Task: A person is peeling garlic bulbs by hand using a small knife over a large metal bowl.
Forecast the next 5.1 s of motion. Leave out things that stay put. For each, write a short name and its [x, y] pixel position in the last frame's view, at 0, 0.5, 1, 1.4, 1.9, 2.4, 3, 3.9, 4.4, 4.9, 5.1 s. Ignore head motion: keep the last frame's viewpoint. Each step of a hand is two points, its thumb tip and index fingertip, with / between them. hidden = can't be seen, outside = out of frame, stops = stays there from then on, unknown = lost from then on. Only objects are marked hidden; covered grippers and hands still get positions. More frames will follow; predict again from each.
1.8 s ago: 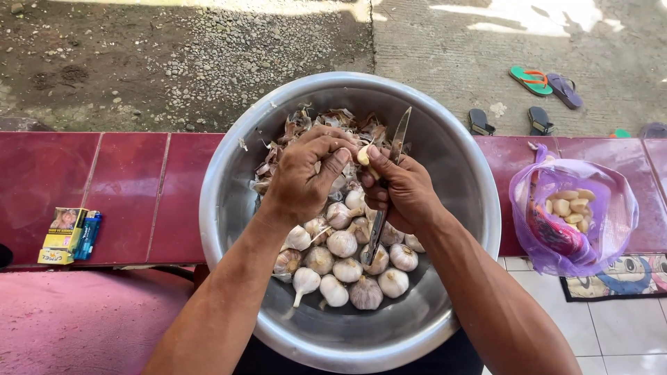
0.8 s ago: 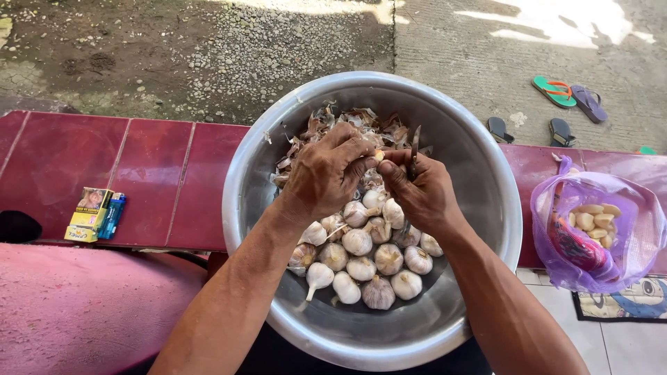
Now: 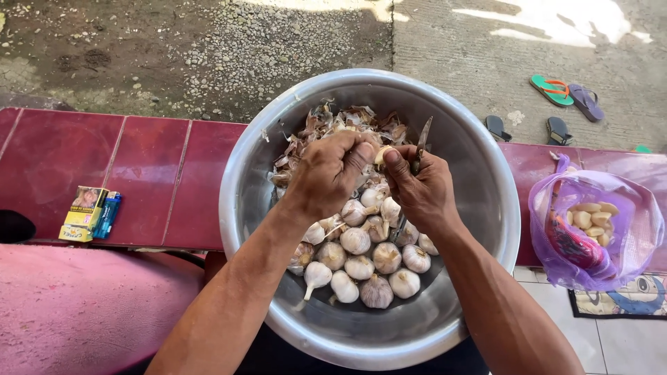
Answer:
small knife: [415, 174] [412, 179] [425, 177] [594, 184] hidden hidden [381, 163] [391, 166] [394, 196] [408, 177] [408, 176]
pale garlic clove: [381, 155] [384, 153] [401, 145] [569, 164] hidden hidden hidden hidden hidden hidden hidden
pale garlic clove: hidden hidden hidden hidden [356, 157] [350, 127] [359, 129] [369, 140] [362, 140] [368, 149] [375, 148]
left hand: [373, 149]/[374, 153] [375, 154]/[377, 159] [370, 152]/[364, 158] [353, 152]/[345, 154] [364, 167]/[364, 152] [350, 134]/[349, 120] [359, 132]/[357, 123] [373, 150]/[367, 136] [365, 144]/[362, 132] [374, 154]/[372, 138] [378, 160]/[375, 146]
right hand: [389, 149]/[380, 160] [395, 146]/[389, 141] [415, 136]/[398, 143] [563, 143]/[559, 154] [584, 159]/[574, 173] [374, 145]/[364, 133] [369, 148]/[362, 117] [386, 147]/[378, 147] [382, 142]/[376, 147] [388, 143]/[384, 145] [377, 149]/[379, 155]

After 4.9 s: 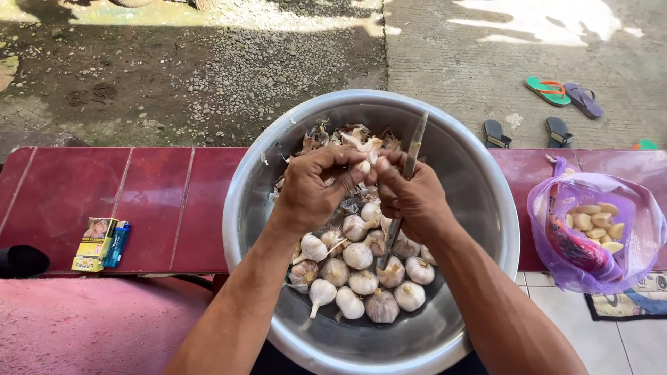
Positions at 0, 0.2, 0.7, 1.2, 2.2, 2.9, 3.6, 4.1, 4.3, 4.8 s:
small knife: [403, 190] [404, 189] [403, 189] [402, 186] [405, 181] [387, 201] [396, 196] [399, 188] stops
pale garlic clove: [363, 166] [369, 165] [358, 172] [362, 171] [371, 168] [373, 187] [379, 186] [386, 182] [387, 181] [389, 177]
pale garlic clove: hidden hidden hidden hidden hidden [370, 163] [364, 171] [364, 174] [374, 164] [370, 164]
left hand: [368, 171]/[365, 156] [372, 176]/[368, 163] [371, 181]/[361, 163] [351, 170]/[349, 172] [356, 157]/[360, 164] [358, 151]/[359, 157] [360, 168]/[366, 165] [356, 164]/[362, 168] [363, 172]/[360, 156] [358, 167]/[361, 168]
right hand: [381, 159]/[378, 160] [371, 165]/[374, 171] [379, 165]/[380, 175] [367, 172]/[364, 173] [363, 175]/[370, 162] [369, 173]/[365, 181] [373, 167]/[367, 184] [366, 177]/[364, 178] [378, 168]/[371, 168] [374, 170]/[370, 169]

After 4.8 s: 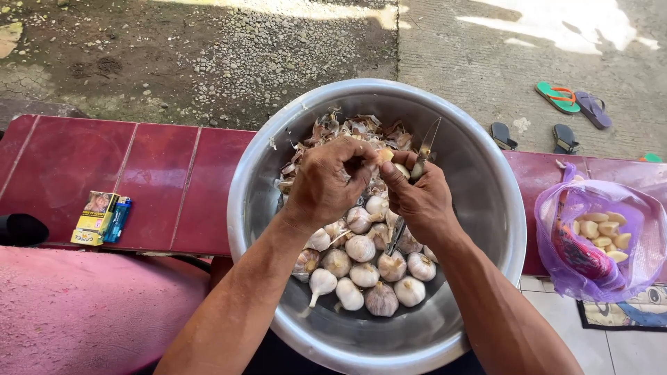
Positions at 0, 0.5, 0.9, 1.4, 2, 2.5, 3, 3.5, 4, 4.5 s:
small knife: [414, 182] [418, 183] [417, 183] [394, 182] [396, 183] [398, 181] [400, 184] [405, 176] [426, 172] [429, 186]
pale garlic clove: [401, 171] [403, 167] [404, 164] hidden hidden [409, 161] stops
pale garlic clove: [384, 156] [389, 155] [380, 156] [374, 145] [376, 150] [378, 148] [380, 155] [385, 150] [383, 164] [355, 143]
left hand: [371, 158]/[375, 159] [372, 157]/[375, 137] [386, 164]/[382, 140] [372, 151]/[366, 142] [377, 156]/[374, 145] [379, 157]/[375, 146] [382, 160]/[376, 155] [381, 159]/[374, 156] [381, 166]/[380, 152] [355, 142]/[358, 132]
right hand: [386, 163]/[382, 161] [396, 161]/[384, 144] [395, 164]/[386, 141] [388, 171]/[380, 140] [390, 173]/[379, 139] [391, 173]/[381, 140] [394, 171]/[383, 140] [397, 166]/[386, 139] [428, 151]/[415, 124] [433, 148]/[395, 133]

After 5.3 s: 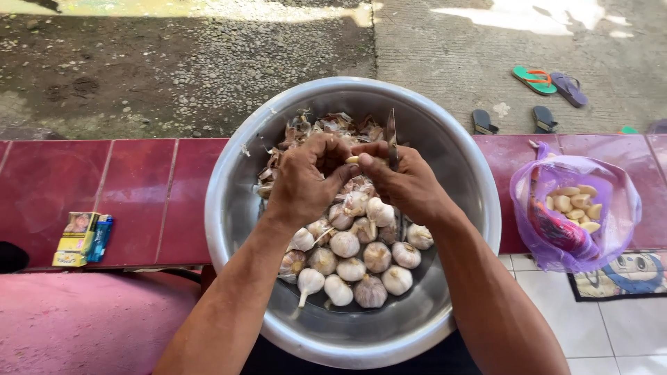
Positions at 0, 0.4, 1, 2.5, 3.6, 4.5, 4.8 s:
small knife: [393, 165] [578, 154] hidden [372, 154] [386, 167] [373, 158] [379, 169]
pale garlic clove: [353, 159] [544, 157] hidden hidden hidden hidden hidden
white garlic bulb: [380, 213] [380, 213] [385, 207] [345, 152] [352, 156] [342, 150] [331, 156]
left hand: [358, 164]/[352, 152] [351, 174]/[367, 159] [386, 213]/[377, 204] [342, 168]/[344, 148] [312, 145]/[331, 130] [342, 160]/[346, 140] [329, 165]/[343, 145]
right hand: [359, 158]/[350, 154] [535, 138]/[537, 165] [547, 182]/[555, 167] [343, 152]/[349, 148] [380, 145]/[362, 138] [350, 152]/[350, 142] [355, 154]/[349, 146]

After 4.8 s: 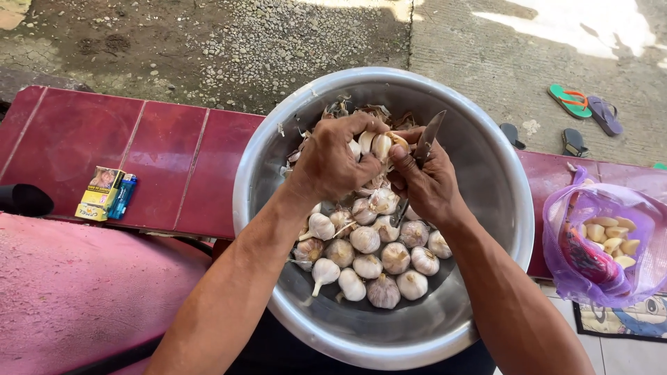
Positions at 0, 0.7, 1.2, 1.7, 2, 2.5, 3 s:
small knife: [419, 167] [417, 156] [426, 168] [433, 164] [420, 166] [416, 166] [412, 170]
white garlic bulb: [375, 146] [381, 141] [377, 149] [388, 140] [381, 147] [387, 155] [382, 161]
left hand: [371, 156]/[389, 137] [381, 150]/[392, 126] [376, 158]/[394, 148] [386, 147]/[378, 120] [397, 160]/[393, 131] [385, 161]/[391, 145] [380, 171]/[387, 156]
right hand: [396, 148]/[391, 139] [385, 154]/[391, 125] [394, 156]/[398, 151] [419, 137]/[409, 128] [402, 146]/[397, 134] [381, 160]/[392, 145] [378, 161]/[393, 153]

